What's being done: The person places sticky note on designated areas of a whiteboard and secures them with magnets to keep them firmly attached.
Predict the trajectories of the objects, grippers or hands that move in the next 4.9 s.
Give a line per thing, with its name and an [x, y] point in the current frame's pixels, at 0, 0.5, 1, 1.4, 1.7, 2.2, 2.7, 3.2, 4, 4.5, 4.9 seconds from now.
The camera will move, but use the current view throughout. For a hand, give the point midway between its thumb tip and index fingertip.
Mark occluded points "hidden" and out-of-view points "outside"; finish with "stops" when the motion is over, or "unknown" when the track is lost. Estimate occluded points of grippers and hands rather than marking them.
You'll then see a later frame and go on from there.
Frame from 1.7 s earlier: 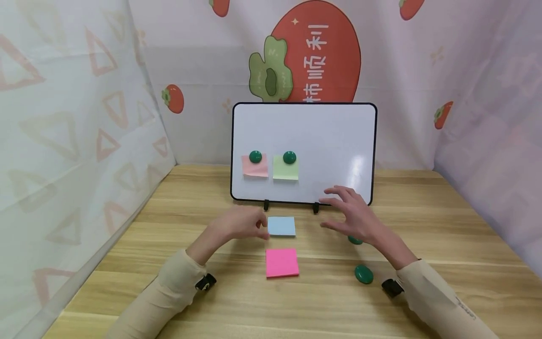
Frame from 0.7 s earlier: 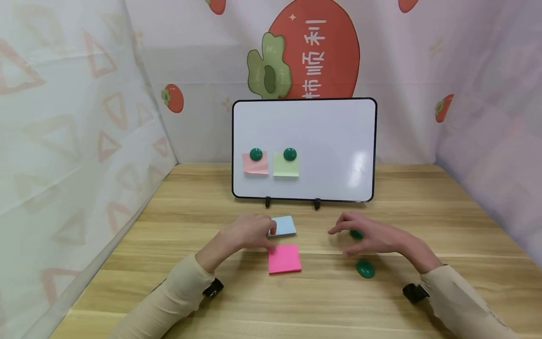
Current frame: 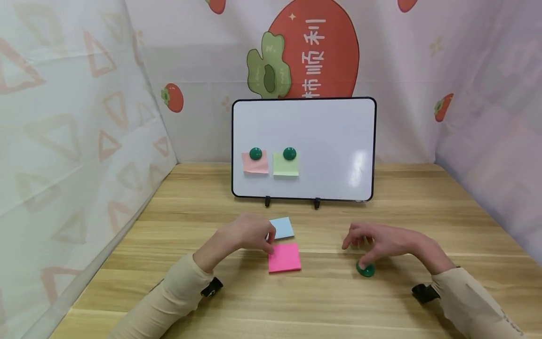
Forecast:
hot pink sticky note: [285, 258] [285, 259] [283, 260] [283, 259] [283, 258] [281, 259] [282, 255] [281, 255] [281, 255] [281, 257] [291, 245]
right hand: [353, 259] [359, 268] [363, 270] [364, 273] [365, 273] [366, 272] [368, 271] [367, 270] [364, 273] stops

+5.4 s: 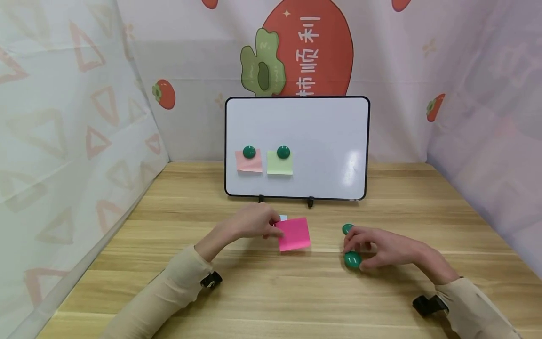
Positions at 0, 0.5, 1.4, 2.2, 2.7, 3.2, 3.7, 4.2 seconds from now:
hot pink sticky note: [293, 234] [297, 205] [303, 190] [308, 171] [307, 167] stops
round green magnet: [352, 260] [351, 256] [346, 236] [334, 209] [328, 202] [325, 189] [321, 172] [315, 158]
left hand: [277, 237] [286, 214] [293, 193] [298, 173] [298, 167] [299, 164] stops
right hand: [354, 263] [352, 260] [348, 240] [335, 213] [330, 206] [326, 193] [322, 174] [315, 158]

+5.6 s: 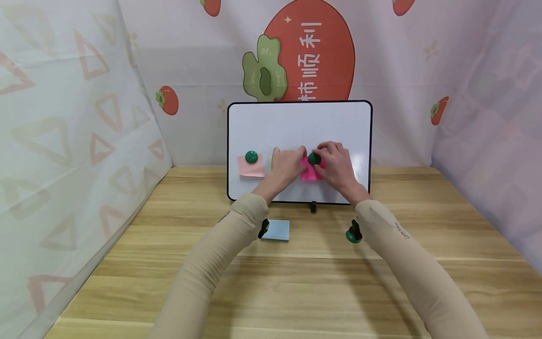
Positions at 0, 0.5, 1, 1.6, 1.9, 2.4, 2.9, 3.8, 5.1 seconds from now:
left hand: [306, 162] [304, 164] [296, 180] [284, 198] [279, 202] [270, 214] [266, 228] [265, 232] [268, 228]
right hand: [315, 158] [316, 163] [319, 172] [322, 185] [324, 191] [336, 209] [343, 225] [352, 236] [354, 240]

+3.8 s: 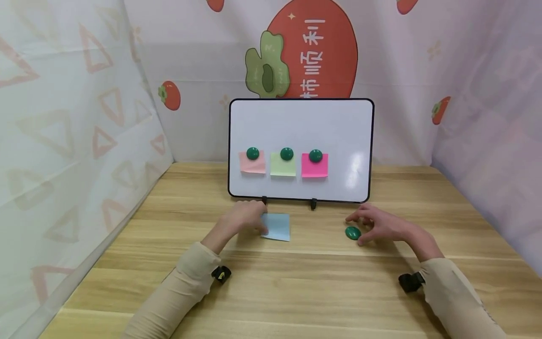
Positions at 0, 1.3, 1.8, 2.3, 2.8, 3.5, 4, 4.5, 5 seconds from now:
light blue sticky note: [275, 227] [284, 223] [290, 218] [297, 211] [307, 203] [334, 173] [342, 168] [346, 166] [348, 166]
round green magnet: [353, 233] [354, 233] [353, 233] [352, 230] [352, 221] [352, 220] stops
left hand: [265, 229] [269, 225] [277, 221] [284, 216] [295, 207] [323, 177] [332, 170] [337, 168] [337, 167]
right hand: [353, 233] [354, 237] [354, 237] [352, 233] [352, 225] [352, 224] stops

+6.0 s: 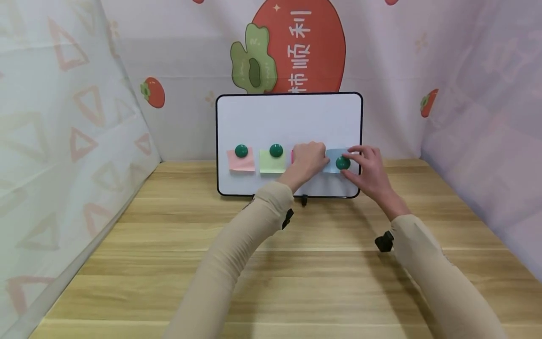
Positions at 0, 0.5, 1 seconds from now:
round green magnet: [343, 163] [338, 150] [336, 149]
right hand: [345, 164] [340, 150] [339, 148]

